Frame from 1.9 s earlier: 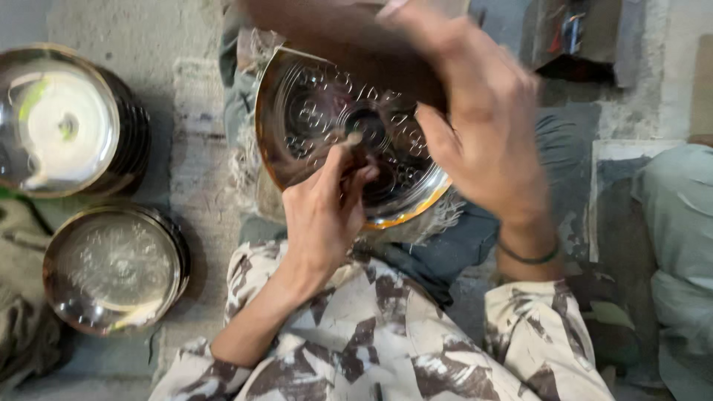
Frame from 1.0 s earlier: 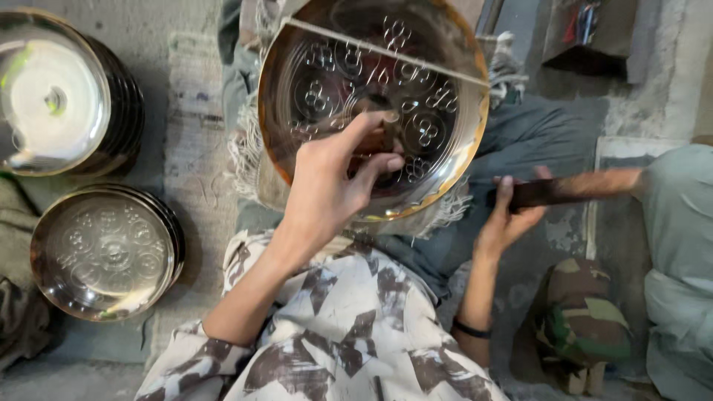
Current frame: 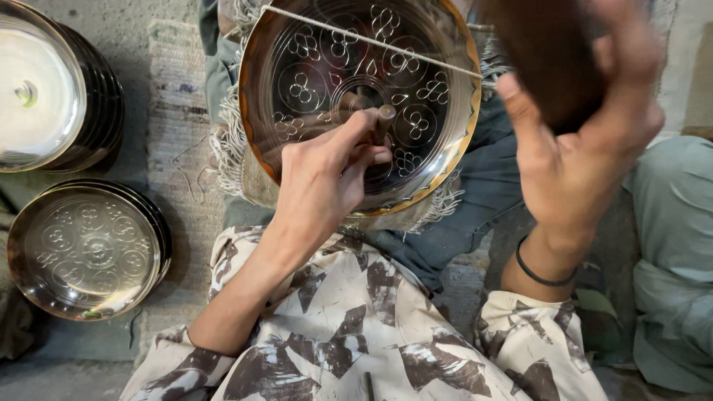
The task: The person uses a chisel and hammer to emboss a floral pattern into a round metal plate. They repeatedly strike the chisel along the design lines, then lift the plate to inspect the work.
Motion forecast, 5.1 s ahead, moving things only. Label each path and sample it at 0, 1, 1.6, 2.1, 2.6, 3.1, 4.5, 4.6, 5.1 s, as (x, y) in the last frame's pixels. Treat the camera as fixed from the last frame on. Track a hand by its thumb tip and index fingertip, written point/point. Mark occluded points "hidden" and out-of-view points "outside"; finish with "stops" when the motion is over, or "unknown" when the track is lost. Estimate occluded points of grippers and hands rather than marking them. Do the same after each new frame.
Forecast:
small metal chisel: (383, 120) (409, 130) (411, 167) (422, 179) (419, 186) (439, 165) (410, 113) (394, 111) (379, 111)
dark wooden mallet stick: (546, 56) (478, 90) (473, 181) (475, 181) (496, 209) (544, 184) (481, 72) (461, 87) (412, 96)
left hand: (371, 151)/(382, 114) (379, 158)/(398, 129) (386, 172)/(436, 147) (370, 167)/(450, 159) (385, 181)/(429, 184) (401, 162)/(445, 162) (383, 143)/(400, 110) (377, 141)/(396, 107) (367, 140)/(370, 122)
right hand: (497, 92)/(563, 24) (517, 168)/(500, 95) (478, 171)/(523, 156) (472, 182)/(514, 164) (471, 190)/(511, 174) (479, 173)/(492, 172) (514, 115)/(525, 53) (528, 121)/(505, 53) (476, 110)/(464, 57)

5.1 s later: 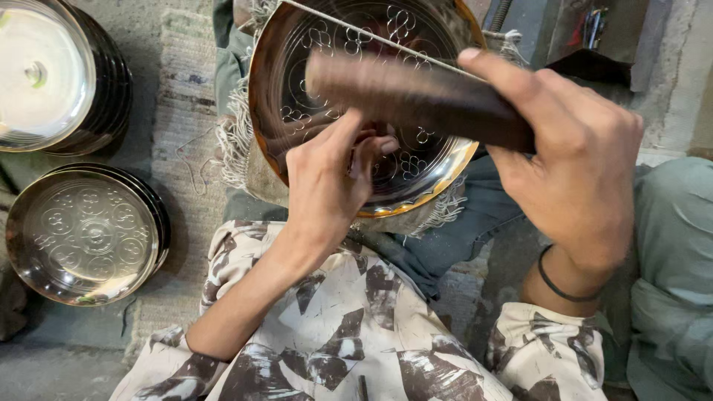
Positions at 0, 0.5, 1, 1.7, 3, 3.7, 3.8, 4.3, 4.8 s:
small metal chisel: (387, 114) (372, 113) (376, 114) (399, 117) (428, 178) (409, 136) (393, 130) (350, 124) (352, 129)
dark wooden mallet stick: (421, 100) (536, 44) (424, 70) (490, 59) (540, 174) (559, 144) (580, 114) (576, 113) (541, 89)
left hand: (373, 142)/(377, 124) (374, 139)/(369, 111) (373, 140)/(370, 127) (371, 150)/(393, 124) (384, 170)/(450, 161) (385, 151)/(407, 130) (386, 149)/(400, 121) (355, 148)/(351, 112) (364, 153)/(348, 126)
right hand: (484, 118)/(477, 64) (534, 87)/(570, 33) (539, 107)/(492, 40) (509, 133)/(523, 72) (485, 188)/(525, 180) (471, 172)/(505, 169) (468, 156)/(490, 164) (477, 165)/(531, 144) (455, 161)/(526, 102)

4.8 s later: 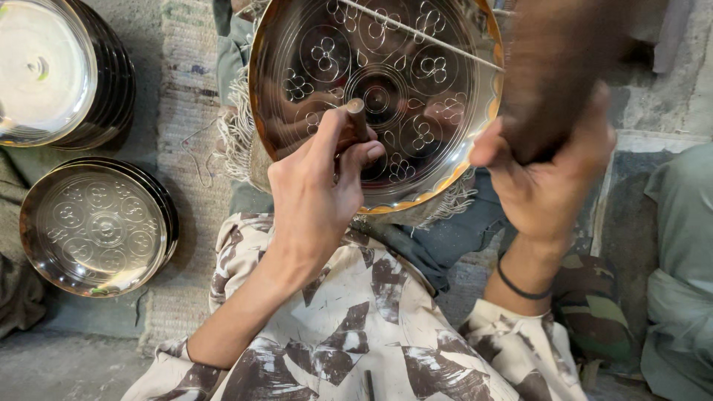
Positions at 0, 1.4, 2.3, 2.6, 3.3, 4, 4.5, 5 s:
small metal chisel: (358, 118) outside (347, 112) (378, 118) (360, 117) (364, 124) (385, 132) (426, 143)
dark wooden mallet stick: (557, 72) (588, 65) (618, 132) (579, 126) (528, 50) (387, 75) (444, 110) (559, 129)
white string: (407, 28) (409, 14) (383, 56) stops
left hand: (370, 143)/(353, 115) (259, 13)/outside (362, 131)/(359, 105) (380, 141)/(381, 109) (374, 141)/(358, 105) (371, 139)/(369, 124) (368, 152)/(386, 127) (392, 158)/(420, 137)
right hand: (465, 150)/(540, 86) (493, 114)/(534, 66) (552, 137)/(600, 128) (519, 141)/(537, 138) (524, 91)/(574, 34) (506, 74)/(443, 40) (512, 127)/(490, 68) (506, 166)/(516, 110)

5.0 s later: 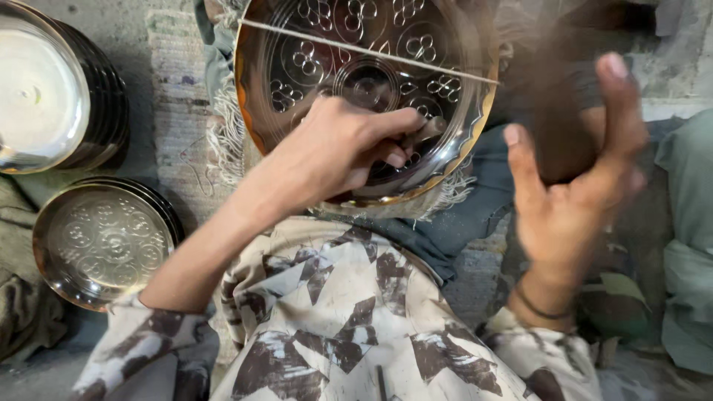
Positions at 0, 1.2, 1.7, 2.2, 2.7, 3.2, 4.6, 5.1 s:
small metal chisel: (421, 133) (425, 151) (387, 115) (391, 116) (374, 109) (393, 84) (449, 146) (442, 135)
dark wooden mallet stick: (557, 106) (534, 175) (575, 81) (482, 42) (443, 52) (627, 92) (514, 153) (623, 159)
left hand: (389, 151)/(415, 128) (389, 164)/(434, 146) (364, 143)/(384, 100) (351, 155)/(385, 110) (366, 142)/(364, 119) (393, 118)/(404, 72) (417, 144)/(464, 134) (394, 135)/(449, 119)
right hand: (506, 149)/(510, 91) (488, 181)/(537, 171) (506, 129)/(558, 111) (497, 111)/(470, 52) (496, 105)/(453, 38) (535, 125)/(580, 111) (488, 173)/(568, 151) (508, 168)/(629, 138)

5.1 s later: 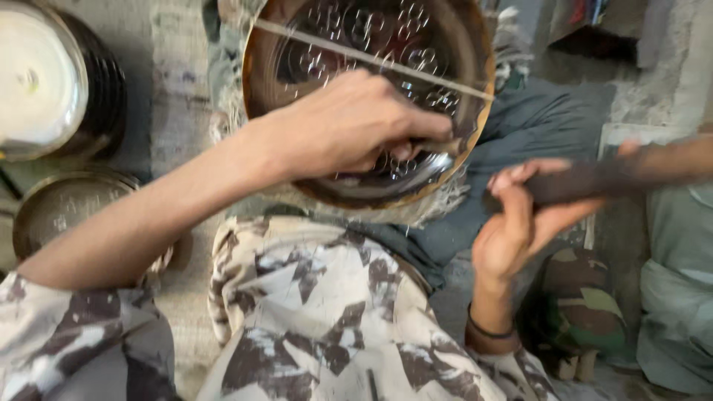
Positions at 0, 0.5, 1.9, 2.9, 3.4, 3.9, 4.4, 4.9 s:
small metal chisel: (438, 145) (415, 113) (368, 105) (234, 12) (240, 28) (204, 61) (393, 55) (407, 61)
dark wooden mallet stick: (607, 178) (454, 82) (420, 24) (607, 64) (613, 69) (585, 134) (565, 130) (604, 50)
white string: (373, 59) (373, 59) hidden (380, 62) (379, 73) (367, 170) stops
left hand: (391, 142)/(445, 130) (362, 147)/(413, 98) (356, 138)/(364, 107) (244, 40)/outside (243, 56)/(241, 10) (251, 100)/(239, 66) (388, 85)/(388, 56) (369, 100)/(397, 56)
right hand: (499, 181)/(614, 158) (510, 152)/(509, 84) (448, 64)/(441, 28) (483, 138)/(557, 94) (488, 137)/(557, 91) (496, 175)/(533, 144) (494, 155)/(525, 144) (557, 75)/(629, 17)

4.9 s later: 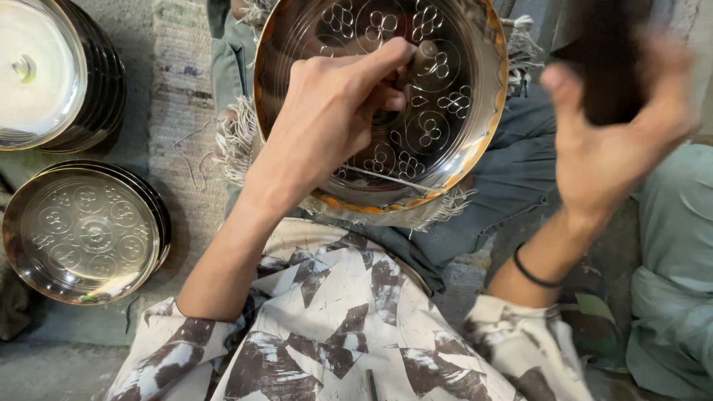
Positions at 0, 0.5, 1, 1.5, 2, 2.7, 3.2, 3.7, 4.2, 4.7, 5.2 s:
small metal chisel: (414, 65) (410, 62) (409, 65) (398, 72) (407, 68) (416, 20) (432, 15) (425, 16) (425, 24) (420, 30) outside
dark wooden mallet stick: (607, 61) (503, 36) (535, 30) (423, 32) (523, 35) (631, 63) (578, 31) (526, 15) (529, 14) (532, 31) (535, 67)
left hand: (374, 103)/(405, 60) (370, 99)/(395, 65) (371, 105)/(396, 66) (380, 100)/(393, 69) (363, 113)/(391, 76) (395, 57)/outside (388, 51)/(428, 0) (394, 51)/(419, 1) (389, 67)/(416, 19) (370, 73)/(405, 31) (362, 30)/outside
right hand: (560, 84)/(633, 30) (516, 72)/(526, 15) (512, 68)/(498, 1) (492, 72)/(483, 1) (504, 69)/(535, 3) (545, 113)/(627, 85) (552, 57)/(618, 9) (554, 49)/outside (534, 50)/outside (529, 73)/(557, 11) (494, 121)/(535, 108)

